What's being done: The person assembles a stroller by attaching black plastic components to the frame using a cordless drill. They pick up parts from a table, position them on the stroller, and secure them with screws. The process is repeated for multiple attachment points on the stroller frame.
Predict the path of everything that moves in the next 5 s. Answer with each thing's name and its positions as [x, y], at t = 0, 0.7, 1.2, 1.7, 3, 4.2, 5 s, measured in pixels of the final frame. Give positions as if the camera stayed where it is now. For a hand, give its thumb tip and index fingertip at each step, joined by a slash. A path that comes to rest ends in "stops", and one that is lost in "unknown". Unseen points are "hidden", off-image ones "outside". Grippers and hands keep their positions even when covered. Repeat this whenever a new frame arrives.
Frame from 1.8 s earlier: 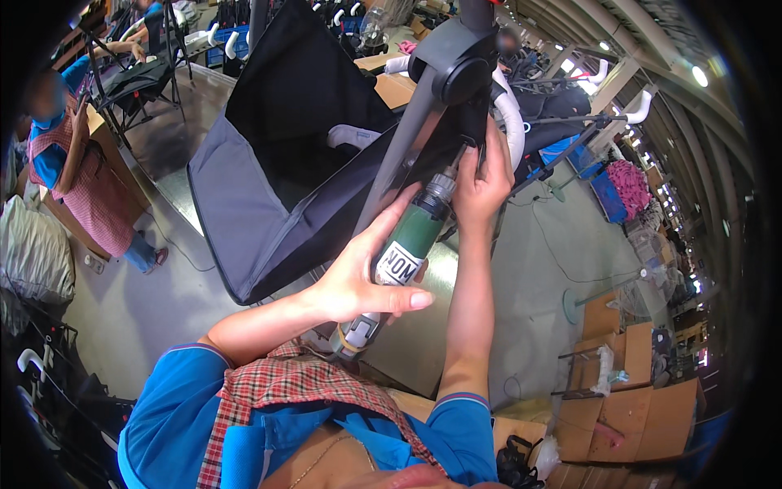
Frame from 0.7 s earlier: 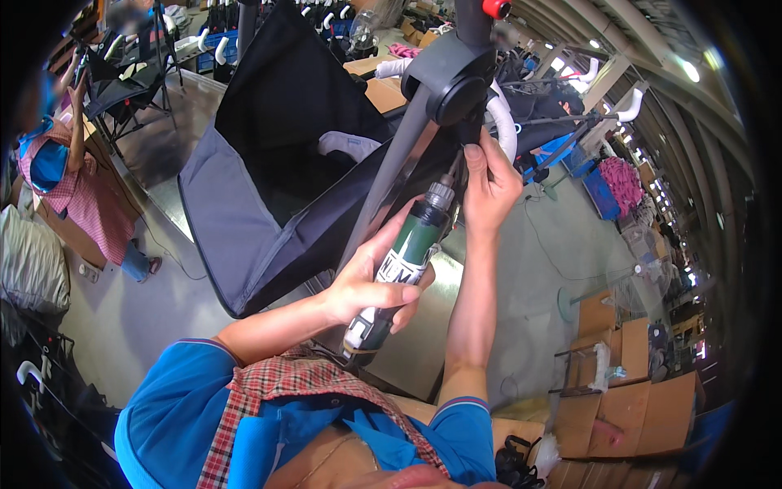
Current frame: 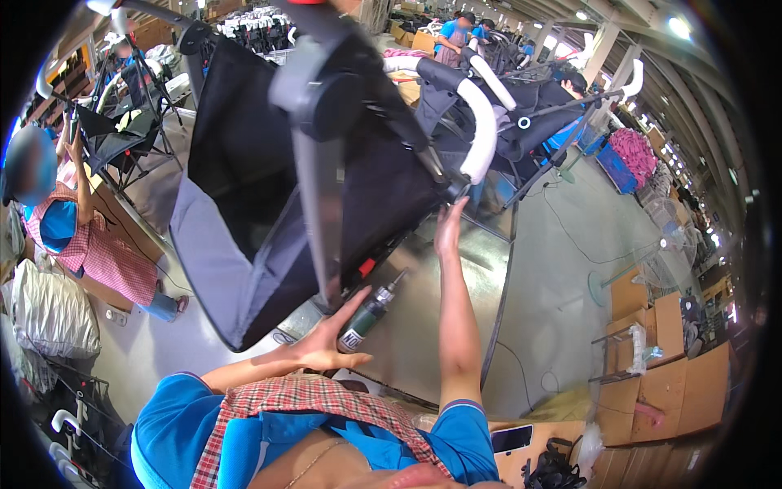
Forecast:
green electric screwdriver drill: [363, 320] [340, 305] [342, 296] [346, 294] hidden [265, 399] [280, 450]
black stroller with white handles: [312, 177] [175, 152] stops
black stroller with white handles: [519, 128] [509, 122] [497, 130] [493, 163] [411, 245] [408, 296] [408, 296]
small black plastic clip with screw: hidden hidden hidden hidden hidden [475, 468] [421, 429]
left hand: [367, 358]/[365, 287] [341, 330]/[346, 289] [358, 311]/[339, 290] [357, 311]/[360, 274] [338, 218]/[334, 235] [294, 402]/[301, 390] [250, 486]/[333, 416]
right hand: [465, 197]/[453, 186] [435, 187]/[439, 188] [459, 152]/[469, 151] [595, 209]/[571, 202] [485, 288]/[478, 290] [471, 462]/[475, 462] [430, 435]/[428, 425]

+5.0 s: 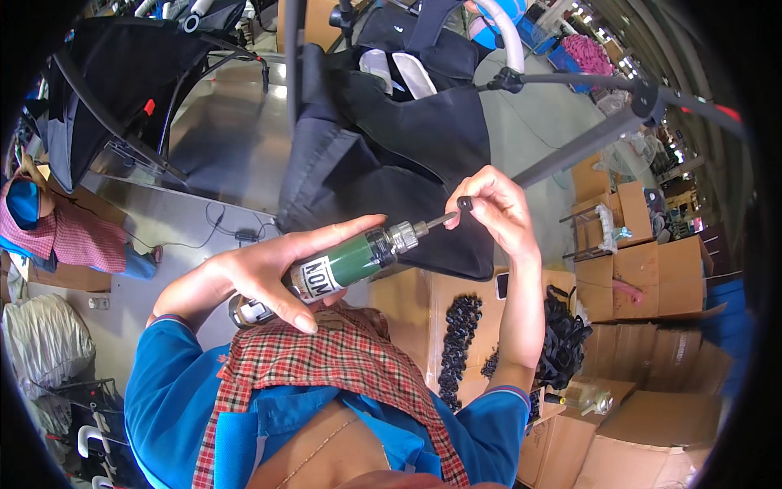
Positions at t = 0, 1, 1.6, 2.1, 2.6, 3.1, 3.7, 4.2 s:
green electric screwdriver drill: [332, 271] [208, 135] [192, 111] [183, 94] [176, 77] [173, 25] [175, 20] [166, 14]
black stroller with white handles: [397, 134] [397, 134] [407, 132] [375, 69] [300, 22] [297, 21] [286, 15] [293, 26]
small black plastic clip with screw: [464, 203] [359, 115] [312, 74] [281, 42] [285, 18] outside outside hidden
left hand: [310, 339]/[375, 218] [190, 203]/[288, 129] [157, 165]/[263, 107] [154, 161]/[239, 86] [165, 143]/[251, 71] [201, 96]/[286, 15] [249, 88]/outside [208, 76]/[290, 10]
right hand: [476, 202]/[468, 201] [357, 112]/[367, 116] [392, 105]/[408, 100] outside outside outside outside outside

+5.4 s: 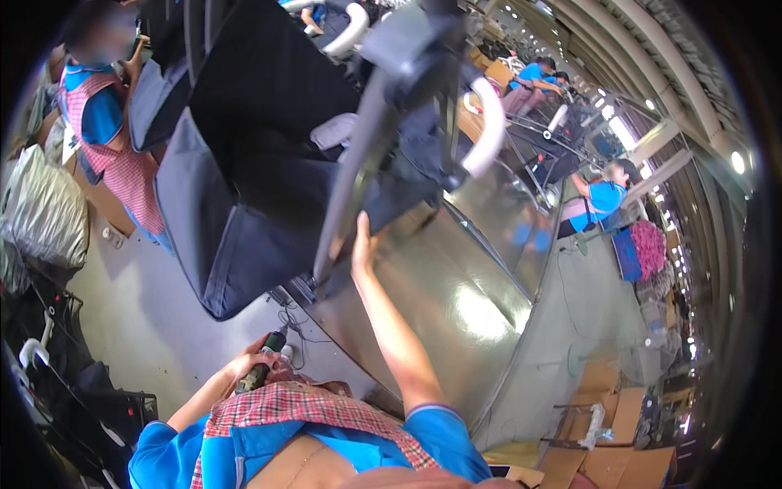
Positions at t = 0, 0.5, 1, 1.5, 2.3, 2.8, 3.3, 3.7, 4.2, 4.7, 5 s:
green electric screwdriver drill: [263, 362] [294, 333] [394, 410] [377, 318] [401, 331] stops
black stroller with white handles: [299, 165] [536, 455] stops
left hand: [274, 358]/[275, 335] [310, 328]/[319, 322] [403, 417]/[405, 409] [383, 324]/[388, 298] outside outside outside outside outside outside outside
right hand: [365, 216]/[383, 215] [339, 270]/[347, 261] [450, 484]/[455, 484] outside outside outside outside outside outside outside outside

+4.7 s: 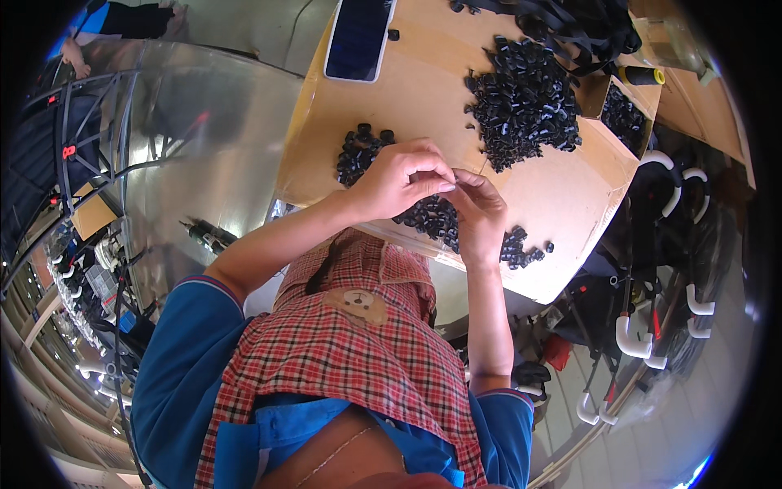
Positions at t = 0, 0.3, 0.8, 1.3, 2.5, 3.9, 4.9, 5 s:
green electric screwdriver drill: [213, 236] [213, 236] [213, 236] [213, 236] [213, 236] [228, 278] [213, 394] [212, 391]
small black plastic clip: [451, 183] [439, 191] [390, 141] hidden hidden hidden hidden hidden
small black plastic clip with screw: hidden hidden hidden [512, 133] [211, 178] [130, 236] [149, 315] [147, 314]
left hand: [447, 186]/[448, 180] [436, 193]/[434, 188] [394, 132]/[388, 127] [478, 134]/[470, 129] [216, 213]/[193, 210] [223, 274]/[233, 270] [222, 410]/[187, 351] [221, 406]/[188, 350]
right hand: [452, 186]/[453, 171] [438, 193]/[435, 180] [504, 144]/[507, 130] [514, 131]/[516, 123] [211, 179]/[208, 175] [132, 236]/[128, 237] [152, 315]/[142, 314] [153, 314]/[142, 314]

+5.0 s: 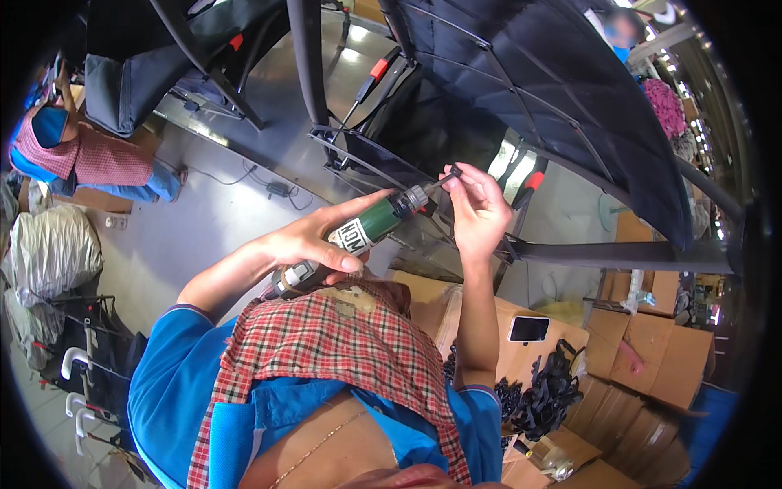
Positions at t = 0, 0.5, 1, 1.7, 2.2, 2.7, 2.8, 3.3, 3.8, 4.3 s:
green electric screwdriver drill: [354, 237] [321, 205] [275, 180] [339, 142] [354, 131] [362, 130] [361, 131] [368, 124] [387, 265] [428, 330]
black stroller with white handles: [495, 110] [495, 110] [523, 125] [516, 121] [510, 109] [497, 104] [495, 103] [506, 105] [495, 115] [495, 115]
small black plastic clip with screw: [455, 171] [432, 139] [382, 103] [404, 65] [406, 59] [407, 60] [406, 60] [416, 59] hidden hidden
left hand: [360, 270]/[388, 196] [288, 226]/[373, 177] [243, 207]/[329, 146] [355, 158]/[363, 110] [384, 142]/[368, 101] [389, 140]/[373, 98] [387, 142]/[373, 97] [380, 124]/[384, 95] [389, 277]/[426, 247] [434, 353]/[448, 311]
right hand: [450, 179]/[457, 164] [434, 144]/[439, 130] [408, 75]/[407, 72] [408, 75]/[412, 79] [414, 69]/[412, 72] [415, 67]/[414, 69] [413, 68]/[411, 71] [421, 66]/[419, 71] [499, 320]/[504, 316] [490, 329]/[491, 330]

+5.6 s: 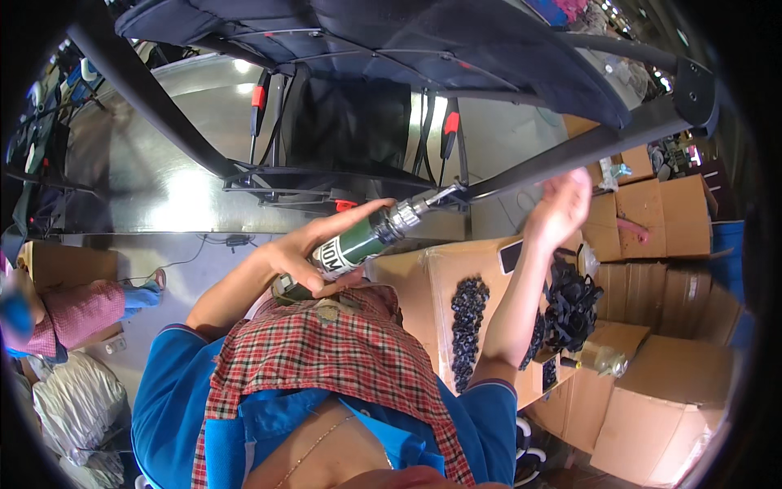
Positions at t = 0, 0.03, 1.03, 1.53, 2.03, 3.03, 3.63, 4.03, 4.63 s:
green electric screwdriver drill: [346, 249] [346, 245] [388, 181] [405, 172] [409, 171] [409, 172] [411, 168] [415, 166] [122, 260]
black stroller with white handles: [373, 79] [373, 79] [376, 75] [380, 76] [377, 77] [373, 73] [377, 70] [374, 68] [358, 70]
small black plastic clip with screw: [459, 185] [456, 178] [449, 105] [445, 104] [443, 106] [440, 105] [440, 102] [443, 106] hidden
left hand: [321, 294]/[389, 210] [318, 289]/[387, 203] [421, 200]/[400, 134] [438, 190]/[407, 134] [439, 187]/[410, 130] [437, 191]/[406, 134] [434, 184]/[410, 132] [434, 177]/[413, 135] [96, 286]/[153, 269]
right hand: [547, 168]/[534, 160] [551, 153]/[540, 147] [431, 98]/[435, 86] [422, 97]/[433, 83] [438, 116]/[438, 93] [441, 107]/[440, 98] [444, 104]/[442, 95] [448, 105]/[446, 99] [437, 126]/[433, 121]

